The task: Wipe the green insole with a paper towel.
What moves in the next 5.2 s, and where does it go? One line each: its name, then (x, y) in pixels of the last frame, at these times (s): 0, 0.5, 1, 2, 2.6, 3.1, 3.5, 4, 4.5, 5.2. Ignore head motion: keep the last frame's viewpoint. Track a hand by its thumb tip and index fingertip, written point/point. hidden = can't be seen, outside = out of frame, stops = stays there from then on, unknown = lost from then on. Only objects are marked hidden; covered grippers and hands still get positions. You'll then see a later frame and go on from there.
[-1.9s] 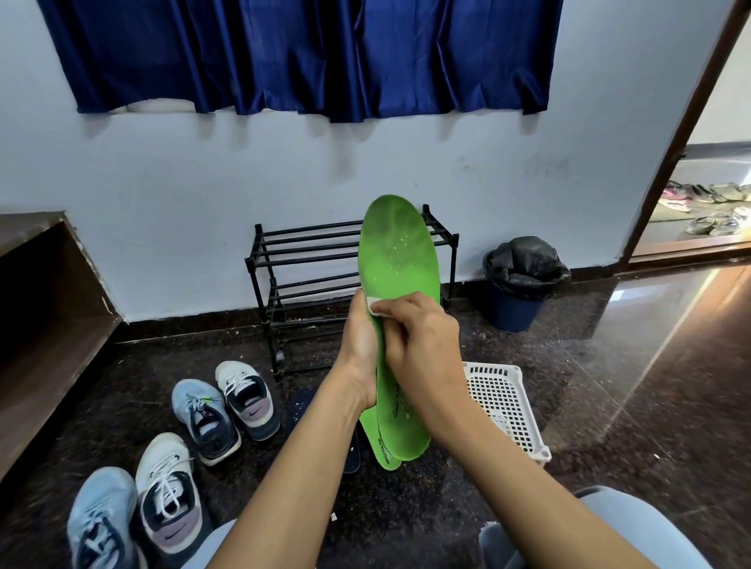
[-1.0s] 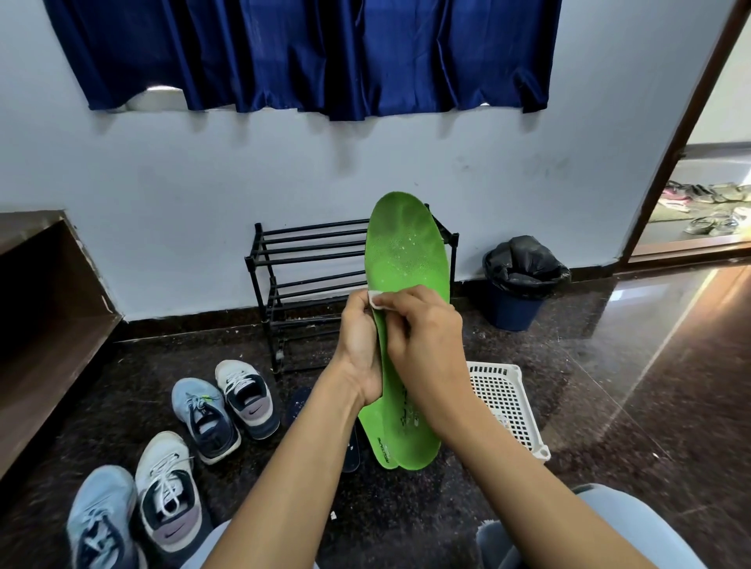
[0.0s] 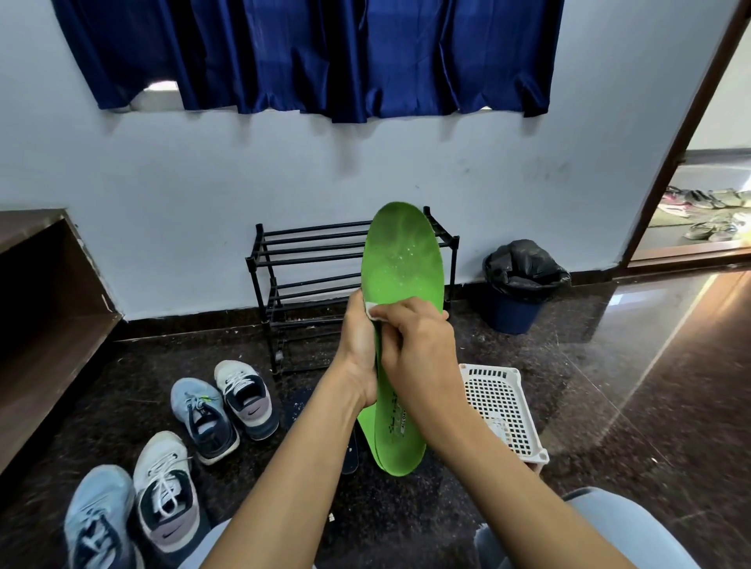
green insole: (401, 338) (401, 340) (402, 341) (399, 342) (392, 344) (397, 350) (399, 352) (398, 354) (391, 352) (404, 359)
small folded white paper towel: (371, 310) (372, 305) (378, 293) (384, 312) (381, 314) (395, 299) (399, 297) (395, 304) (378, 318) (394, 306)
left hand: (376, 296)/(427, 311) (369, 292)/(414, 300) (373, 291)/(419, 304) (371, 292)/(415, 307) (362, 294)/(405, 308) (349, 278)/(422, 293) (358, 281)/(423, 295) (360, 284)/(419, 298) (349, 281)/(405, 291) (364, 286)/(421, 296)
right hand: (386, 322)/(368, 308) (385, 315)/(368, 304) (389, 303)/(376, 294) (398, 326)/(385, 316) (396, 324)/(384, 317) (407, 309)/(397, 302) (413, 310)/(401, 302) (409, 317)/(398, 310) (390, 330)/(380, 324) (406, 319)/(394, 310)

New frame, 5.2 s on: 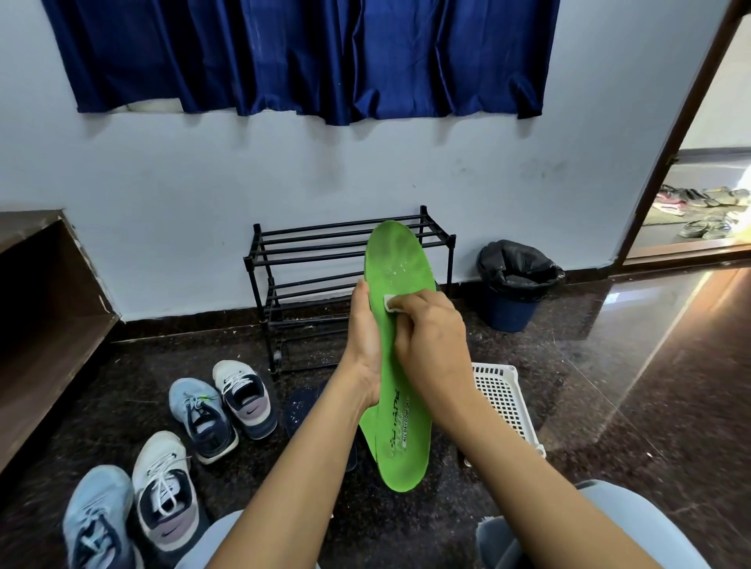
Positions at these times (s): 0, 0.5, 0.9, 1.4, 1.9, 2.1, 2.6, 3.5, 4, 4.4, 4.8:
small folded white paper towel: (391, 303) (382, 310) (378, 310) (388, 301) (394, 296) (386, 310) (401, 295) (408, 305) (406, 309) (405, 305) (408, 303)
left hand: (362, 283)/(418, 293) (358, 283)/(415, 290) (357, 282)/(415, 291) (370, 283)/(425, 295) (374, 286)/(431, 300) (365, 282)/(421, 292) (376, 286)/(432, 297) (380, 285)/(437, 302) (378, 284)/(433, 305) (377, 282)/(433, 302) (366, 275)/(431, 295)
right hand: (403, 315)/(391, 307) (394, 323)/(382, 312) (392, 323)/(379, 312) (402, 310)/(389, 304) (409, 307)/(396, 299) (401, 319)/(388, 312) (416, 308)/(402, 300) (421, 317)/(409, 309) (416, 320)/(405, 314) (419, 314)/(407, 309) (422, 313)/(409, 306)

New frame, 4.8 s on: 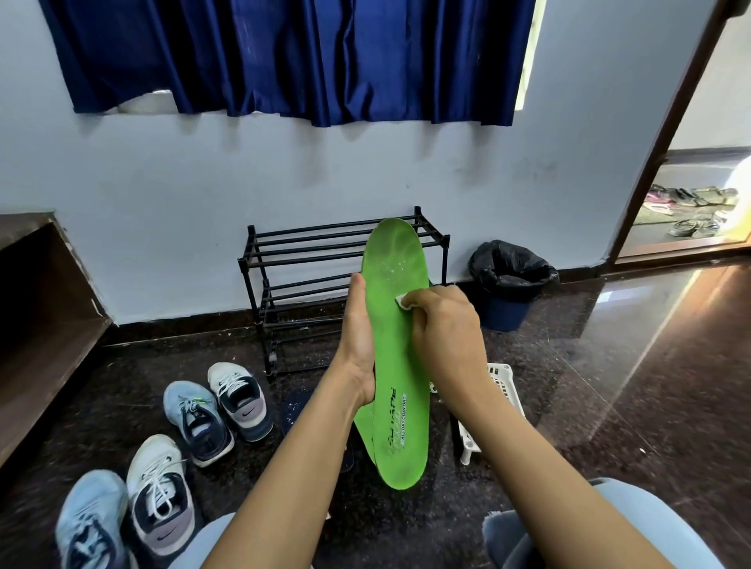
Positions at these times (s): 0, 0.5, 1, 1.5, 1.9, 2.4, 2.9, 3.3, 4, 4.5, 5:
green insole: (398, 353) (398, 361) (396, 362) (399, 363) (403, 364) (410, 370) stops
small folded white paper towel: (402, 302) (408, 291) (397, 302) (389, 305) (390, 295) (393, 288) (383, 301) (380, 302) (385, 292) (379, 302) (379, 295)
left hand: (360, 275)/(425, 294) (372, 280)/(419, 303) (366, 283)/(421, 299) (369, 282)/(419, 296) (372, 284)/(420, 298) (380, 289)/(430, 302) (373, 288)/(423, 299) (372, 287)/(419, 297) (381, 289)/(422, 304) (375, 290)/(415, 306) (375, 288)/(416, 299)
right hand: (416, 311)/(404, 305) (421, 300)/(409, 294) (409, 314)/(397, 309) (400, 314)/(390, 310) (406, 307)/(392, 299) (407, 299)/(393, 289) (396, 312)/(381, 303) (393, 313)/(378, 304) (398, 304)/(382, 293) (393, 310)/(376, 300) (391, 304)/(376, 293)

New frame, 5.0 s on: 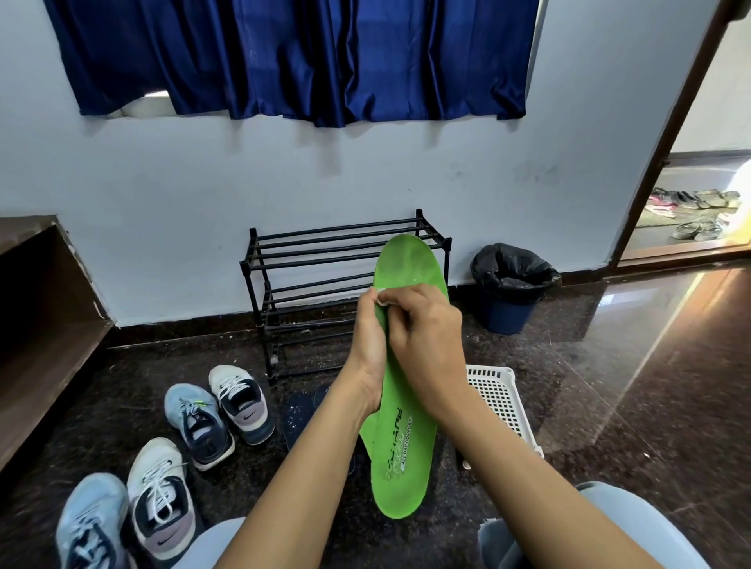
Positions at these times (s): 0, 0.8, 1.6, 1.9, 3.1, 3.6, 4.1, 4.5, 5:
right hand: (394, 307)/(378, 296) (395, 309)/(380, 298) (395, 312)/(381, 301) (394, 318)/(380, 307) (398, 322)/(386, 310) (397, 320)/(385, 311) (403, 311)/(389, 302) (397, 314)/(384, 307) (404, 310)/(392, 303)

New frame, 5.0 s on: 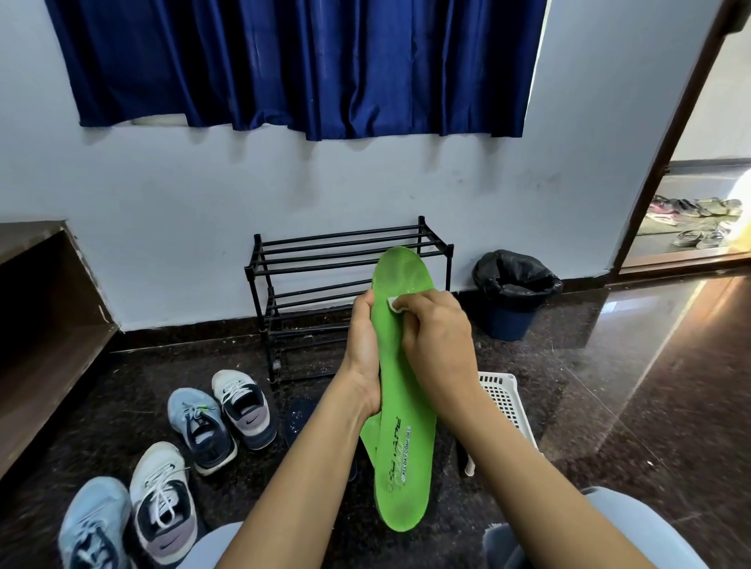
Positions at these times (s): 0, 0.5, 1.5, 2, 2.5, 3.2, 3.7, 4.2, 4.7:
green insole: (405, 386) (406, 390) (398, 389) (402, 390) (407, 397) (401, 394) (405, 400) (405, 404) (405, 408)
small folded white paper towel: (394, 304) (395, 306) (385, 319) (392, 308) (399, 304) (392, 311) (405, 306) (406, 312) (401, 321)
right hand: (407, 314)/(396, 308) (408, 316)/(396, 308) (399, 328)/(386, 322) (408, 319)/(395, 310) (412, 314)/(400, 306) (408, 321)/(394, 314) (421, 315)/(406, 306) (421, 324)/(405, 313) (418, 329)/(402, 321)

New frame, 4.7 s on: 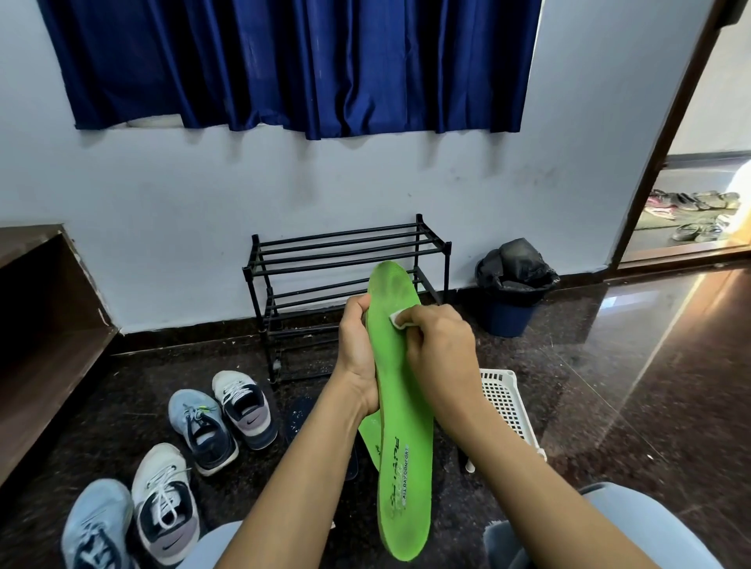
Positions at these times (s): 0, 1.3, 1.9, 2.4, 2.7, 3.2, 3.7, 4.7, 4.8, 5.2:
small folded white paper towel: (398, 319) (392, 316) (393, 307) (389, 313) (394, 304) (387, 315) stops
right hand: (415, 326)/(399, 319) (406, 327)/(391, 320) (407, 315)/(394, 308) (400, 327)/(387, 315) (407, 315)/(395, 305) (399, 327)/(385, 317) (398, 322)/(386, 314) (397, 324)/(383, 312) stops

